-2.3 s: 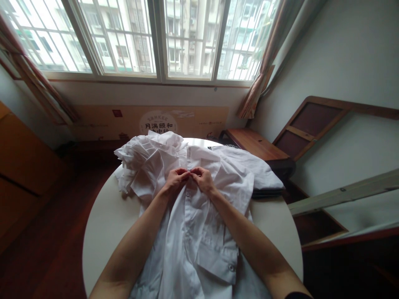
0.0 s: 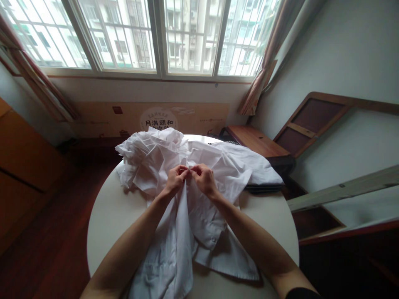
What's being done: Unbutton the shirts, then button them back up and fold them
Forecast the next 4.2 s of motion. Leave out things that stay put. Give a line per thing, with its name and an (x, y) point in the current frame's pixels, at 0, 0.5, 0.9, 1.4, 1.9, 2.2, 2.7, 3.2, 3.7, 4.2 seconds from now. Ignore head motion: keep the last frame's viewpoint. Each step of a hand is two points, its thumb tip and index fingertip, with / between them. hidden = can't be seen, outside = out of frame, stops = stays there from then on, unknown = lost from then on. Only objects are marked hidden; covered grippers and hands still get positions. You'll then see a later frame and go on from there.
left hand: (191, 171)/(189, 172) (191, 172)/(191, 173) (192, 174)/(192, 171) (192, 177)/(188, 176) (188, 182)/(187, 185) (187, 181)/(185, 180) (187, 184)/(186, 182) (189, 183)/(188, 184) (188, 184)/(192, 185) (190, 181)/(189, 182)
right hand: (192, 171)/(191, 171) (194, 172)/(192, 173) (192, 171)/(191, 173) (204, 155)/(204, 159) (203, 164)/(205, 161) (193, 182)/(191, 180) (189, 185)/(189, 184) (191, 185)/(188, 185) (189, 182)/(191, 186) (193, 184)/(189, 183)

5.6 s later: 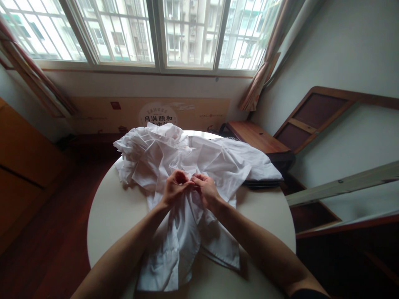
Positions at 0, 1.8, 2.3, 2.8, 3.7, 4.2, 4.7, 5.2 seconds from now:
white long-sleeved shirt: (191, 203) (196, 172) (156, 126) (152, 144) stops
white button-up shirt: (262, 165) (262, 165) (262, 165) (262, 165) (233, 155) (204, 211) (194, 190) (199, 223)
left hand: (193, 183)/(186, 181) (184, 165)/(183, 158) unknown
right hand: (191, 178)/(192, 179) (194, 211)/(192, 205) (181, 139)/(182, 139) (216, 154)/(222, 147) (224, 192)/(219, 196) (230, 180)/(234, 173) (255, 171)/(255, 176) (222, 165)/(220, 158)

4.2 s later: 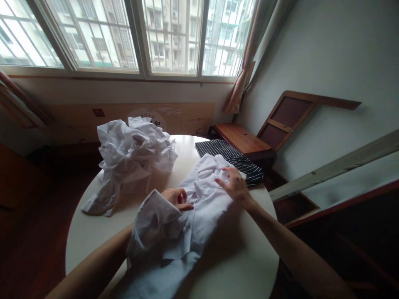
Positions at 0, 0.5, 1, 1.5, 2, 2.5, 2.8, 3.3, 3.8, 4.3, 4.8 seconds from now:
white button-up shirt: (190, 214) (179, 195) (188, 227) (187, 230) (183, 225) (186, 219) stops
left hand: (190, 206)/(186, 199) (130, 189)/(133, 192) (174, 188)/(171, 177) (182, 194)/(177, 195) (166, 183)/(164, 177) (193, 167)/(189, 171) (191, 168)/(187, 170) (189, 171)/(187, 170) (185, 169)/(186, 170) (180, 168)/(183, 162) (184, 167)/(185, 166)
right hand: (217, 181)/(220, 174) (238, 170)/(239, 175) (209, 167)/(207, 160) (201, 177)/(200, 173) (196, 161)/(199, 165) (199, 156)/(200, 158) (193, 165)/(191, 165) (188, 170)/(187, 169) (188, 169)/(186, 170) (195, 157)/(197, 160) (192, 144)/(195, 147)

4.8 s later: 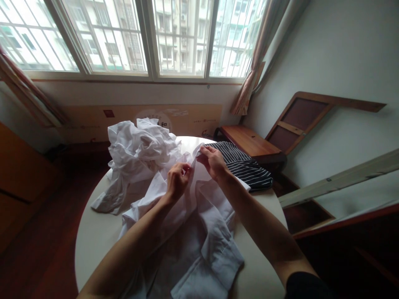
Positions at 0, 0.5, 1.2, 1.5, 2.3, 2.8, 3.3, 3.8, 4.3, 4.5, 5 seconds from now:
white button-up shirt: (190, 223) (189, 222) (188, 223) (189, 225) (194, 222) (191, 223) (191, 222) (190, 217) (191, 212) stops
left hand: (190, 169)/(190, 169) (191, 171)/(188, 173) (189, 173)/(193, 173) (185, 170)/(187, 169) (193, 165)/(188, 166) (191, 175)/(189, 175) (190, 175)/(191, 173) (175, 167)/(176, 165) (189, 176)/(187, 177) stops
right hand: (199, 147)/(202, 150) (192, 171)/(192, 171) (190, 171)/(190, 173) (193, 166)/(194, 170) (194, 163)/(194, 160) (191, 173)/(189, 175) (191, 172)/(189, 173) (200, 158)/(200, 163) (195, 157)/(196, 155) (190, 174)/(189, 174) (188, 177)/(187, 177)

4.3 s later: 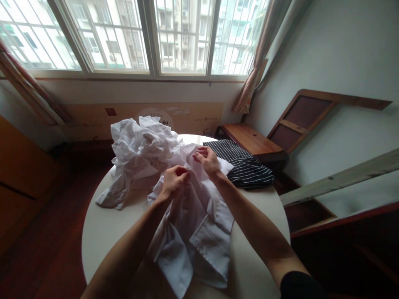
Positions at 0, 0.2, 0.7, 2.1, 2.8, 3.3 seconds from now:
white button-up shirt: (193, 208) (192, 206) (187, 204) (191, 201) stops
left hand: (191, 173)/(189, 173) (192, 174)/(188, 175) (190, 174)/(188, 175) (194, 180)/(193, 181) (194, 177)/(190, 178) (192, 178)/(196, 176)
right hand: (197, 154)/(198, 152) (192, 170)/(191, 170) (190, 173)/(189, 174) (201, 156)/(204, 155) (193, 177)/(192, 177) (194, 174)/(192, 177)

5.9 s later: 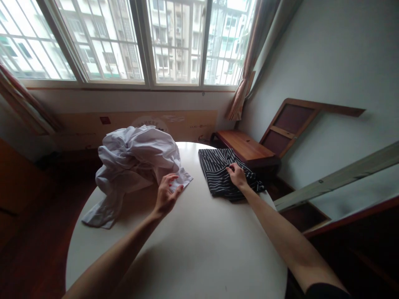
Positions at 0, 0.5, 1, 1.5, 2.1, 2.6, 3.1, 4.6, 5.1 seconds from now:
black striped shirt: (228, 174) (214, 228) (178, 214) (189, 164) (182, 206) (201, 251) (176, 215) (191, 228) (190, 227)
left hand: (182, 185)/(178, 178) (191, 183)/(192, 184) (169, 159)/(174, 152) (158, 174)/(159, 169) (165, 216)/(157, 197) (169, 209)/(174, 212) (155, 162)/(150, 168) (188, 169)/(185, 167) (187, 174)/(184, 175)
right hand: (225, 167)/(228, 169) (207, 229)/(208, 232) (206, 183)/(204, 175) (237, 161)/(237, 159) (196, 204)/(195, 196) (191, 196)/(190, 188) (200, 221)/(200, 217) (193, 168)/(192, 167) (190, 176)/(189, 177)

